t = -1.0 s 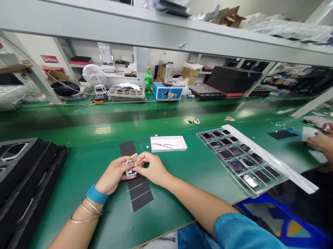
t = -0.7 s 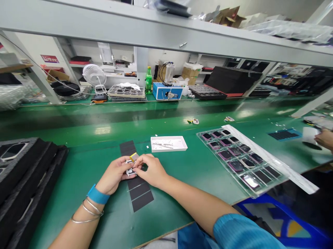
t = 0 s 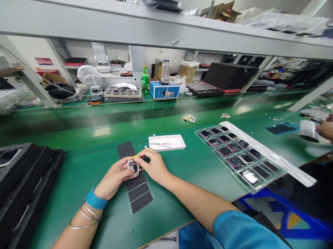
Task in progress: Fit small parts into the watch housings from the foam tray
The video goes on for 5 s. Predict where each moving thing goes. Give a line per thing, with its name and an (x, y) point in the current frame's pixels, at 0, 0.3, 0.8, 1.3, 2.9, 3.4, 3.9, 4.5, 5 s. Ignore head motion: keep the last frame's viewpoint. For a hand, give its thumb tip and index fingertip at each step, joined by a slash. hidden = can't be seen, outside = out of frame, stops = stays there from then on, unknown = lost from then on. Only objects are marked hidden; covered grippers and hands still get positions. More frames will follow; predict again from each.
white watch housing with yellow-edged battery: (189, 120) (189, 120) (189, 120) (189, 120) (189, 120) (180, 119) (172, 121) (124, 168) (129, 167)
left hand: (137, 168)/(138, 159) (137, 164)/(137, 160) (133, 161)/(135, 155) (135, 163)/(136, 153) unknown
right hand: (136, 159)/(136, 159) (134, 161)/(132, 161) (134, 167)/(129, 167) (135, 169)/(133, 152) (139, 158)/(135, 154) (180, 119)/(180, 115) (173, 124)/(168, 116) (134, 176)/(124, 164) (129, 172)/(130, 171)

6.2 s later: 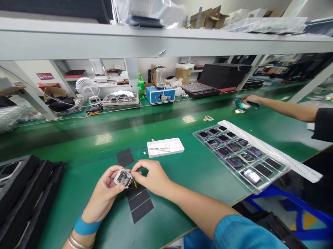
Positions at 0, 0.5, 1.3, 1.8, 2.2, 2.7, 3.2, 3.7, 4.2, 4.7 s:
white watch housing with yellow-edged battery: (124, 178) (126, 179) (125, 181) (120, 179) (124, 180) (127, 185) (110, 185) (111, 185) (115, 185) (120, 184)
left hand: (125, 182)/(122, 169) (128, 184)/(124, 170) (124, 186)/(123, 171) (119, 183)/(118, 169) (124, 181)/(126, 171) (134, 180)/(135, 176) (120, 175)/(119, 174) (122, 176)/(121, 174) (124, 175)/(123, 174) (129, 176)/(127, 176)
right hand: (133, 173)/(131, 175) (132, 175)/(131, 178) (129, 177)/(128, 172) (127, 197)/(124, 178) (134, 172)/(132, 166) (132, 175)/(125, 172) (130, 182)/(129, 183) (129, 180)/(130, 183) (131, 175)/(132, 175) (126, 185)/(130, 178)

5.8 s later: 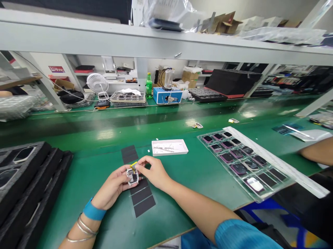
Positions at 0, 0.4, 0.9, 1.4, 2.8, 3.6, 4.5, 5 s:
white watch housing with yellow-edged battery: (197, 125) (197, 125) (197, 125) (197, 125) (197, 125) (182, 125) (131, 164) (143, 164)
left hand: (136, 176)/(137, 168) (137, 172)/(137, 170) (132, 170)/(134, 161) (136, 173)/(138, 164) unknown
right hand: (136, 166)/(137, 166) (135, 169)/(135, 169) (133, 174)/(131, 174) (136, 177)/(129, 163) (136, 169)/(131, 163) (182, 128)/(181, 127) (142, 160)/(142, 157) (136, 171)/(136, 169)

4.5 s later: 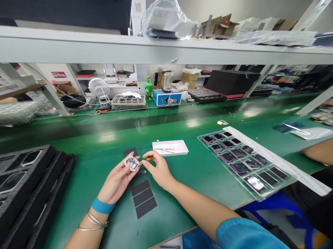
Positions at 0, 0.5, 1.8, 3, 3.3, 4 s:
white watch housing with yellow-edged battery: (133, 163) (139, 166) (141, 165) (141, 161) (143, 162) (149, 172)
left hand: (130, 162)/(132, 152) (136, 174)/(135, 158) (137, 171)/(134, 158) (131, 166)/(128, 156) (131, 167)/(130, 156) (142, 175)/(144, 166)
right hand: (144, 161)/(144, 158) (138, 171)/(138, 169) (143, 166)/(141, 167) (141, 176)/(139, 168) (146, 164)/(143, 162) (142, 167)/(138, 166)

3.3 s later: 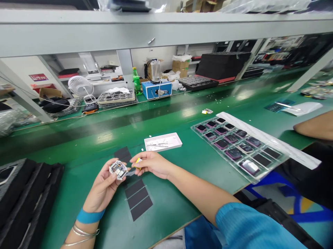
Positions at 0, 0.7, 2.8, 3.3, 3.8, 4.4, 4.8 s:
white watch housing with yellow-edged battery: (119, 170) (132, 178) hidden hidden (127, 174) (126, 176) (124, 176)
left hand: (118, 171)/(118, 159) (133, 177)/(135, 167) unknown
right hand: (134, 166)/(132, 163) (131, 169)/(127, 168) unknown

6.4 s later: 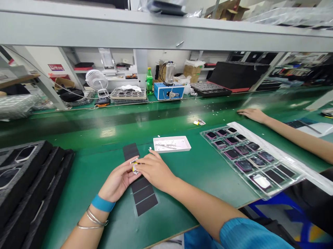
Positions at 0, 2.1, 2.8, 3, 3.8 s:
white watch housing with yellow-edged battery: (199, 122) (190, 124) (136, 162) (131, 161) (131, 170)
left hand: (134, 165)/(138, 157) (126, 165)/(126, 158) (132, 164)/(136, 153) (127, 162)/(130, 151) (134, 175)/(132, 160)
right hand: (138, 169)/(134, 172) (190, 123)/(189, 120) (135, 167)/(138, 158) (136, 172)/(138, 164) (136, 174)/(135, 173)

